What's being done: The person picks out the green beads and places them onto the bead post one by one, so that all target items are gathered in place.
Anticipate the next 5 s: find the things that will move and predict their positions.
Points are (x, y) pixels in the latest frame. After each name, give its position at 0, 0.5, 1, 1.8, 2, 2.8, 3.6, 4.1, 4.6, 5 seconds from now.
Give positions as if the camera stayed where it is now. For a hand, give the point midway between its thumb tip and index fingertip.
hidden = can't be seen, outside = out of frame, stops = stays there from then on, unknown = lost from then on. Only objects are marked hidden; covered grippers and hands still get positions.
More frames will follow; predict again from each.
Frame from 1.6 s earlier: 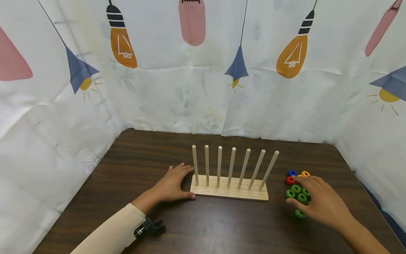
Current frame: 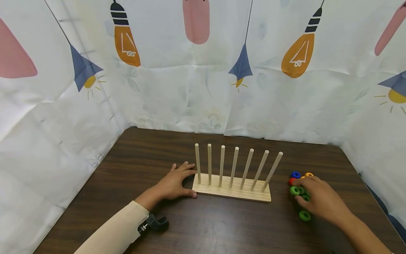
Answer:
green wooden bead: (295, 190) (293, 180) (295, 168) (295, 155) (294, 153) (284, 148) (270, 148) (263, 148) (256, 146) (249, 145)
right hand: (290, 195) (288, 184) (290, 172) (291, 160) (289, 157) (279, 153) (265, 152) (257, 152) (250, 151) (244, 149)

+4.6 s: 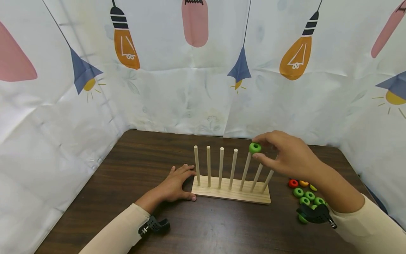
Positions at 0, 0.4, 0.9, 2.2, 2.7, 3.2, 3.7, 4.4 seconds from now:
green wooden bead: (255, 147) (248, 147) (241, 146) (222, 144) (216, 143) (210, 143) (204, 144) (196, 144)
right hand: (249, 152) (243, 151) (236, 150) (216, 148) (210, 147) (204, 147) (197, 147) (189, 148)

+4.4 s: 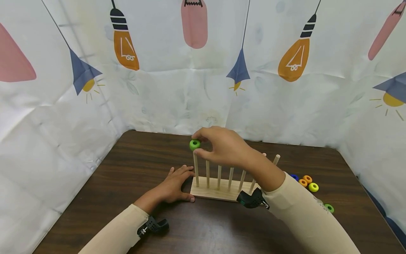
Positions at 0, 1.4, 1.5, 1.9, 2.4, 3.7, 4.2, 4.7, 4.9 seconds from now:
green wooden bead: (195, 145) (198, 184) stops
green wooden bead: (302, 219) (302, 219) (302, 219) (302, 219) (302, 219) (302, 219) (303, 214) (304, 198) (306, 189)
right hand: (187, 148) (252, 153) (259, 155) (283, 166) (297, 186) (298, 224) (297, 222) (299, 203) (302, 194)

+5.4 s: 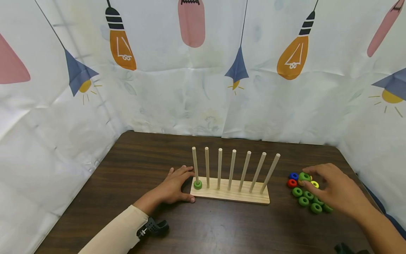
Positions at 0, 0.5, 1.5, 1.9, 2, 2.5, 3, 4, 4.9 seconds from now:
green wooden bead: (305, 177) (301, 166) (291, 153) (287, 151) (285, 151) (280, 150) (274, 151) (264, 149) (252, 147)
right hand: (299, 180) (295, 170) (286, 156) (282, 155) (281, 155) (275, 154) (270, 155) (258, 153) (245, 151)

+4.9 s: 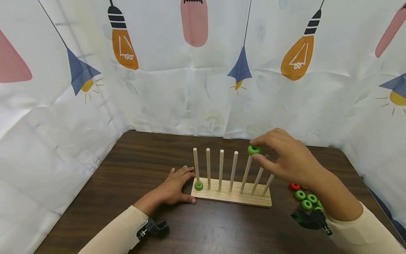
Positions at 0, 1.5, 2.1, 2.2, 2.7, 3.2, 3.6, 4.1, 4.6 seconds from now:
green wooden bead: (254, 150) (236, 149) (229, 147) (227, 148) (221, 147) (215, 147) (211, 146) (205, 145) (198, 145)
right hand: (248, 153) (229, 151) (221, 151) (220, 151) (213, 150) (207, 150) (204, 149) (198, 148) (190, 147)

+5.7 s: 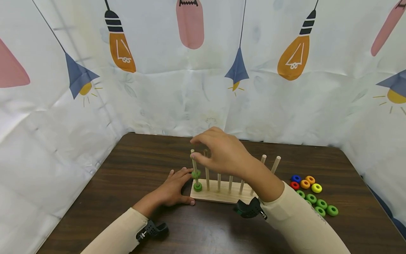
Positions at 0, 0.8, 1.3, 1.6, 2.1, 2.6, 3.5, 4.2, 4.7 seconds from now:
green wooden bead: (196, 174) (197, 183) stops
right hand: (185, 151) (239, 146) (280, 145) (305, 153) (311, 170) (310, 188) (312, 212) (322, 217) (332, 217)

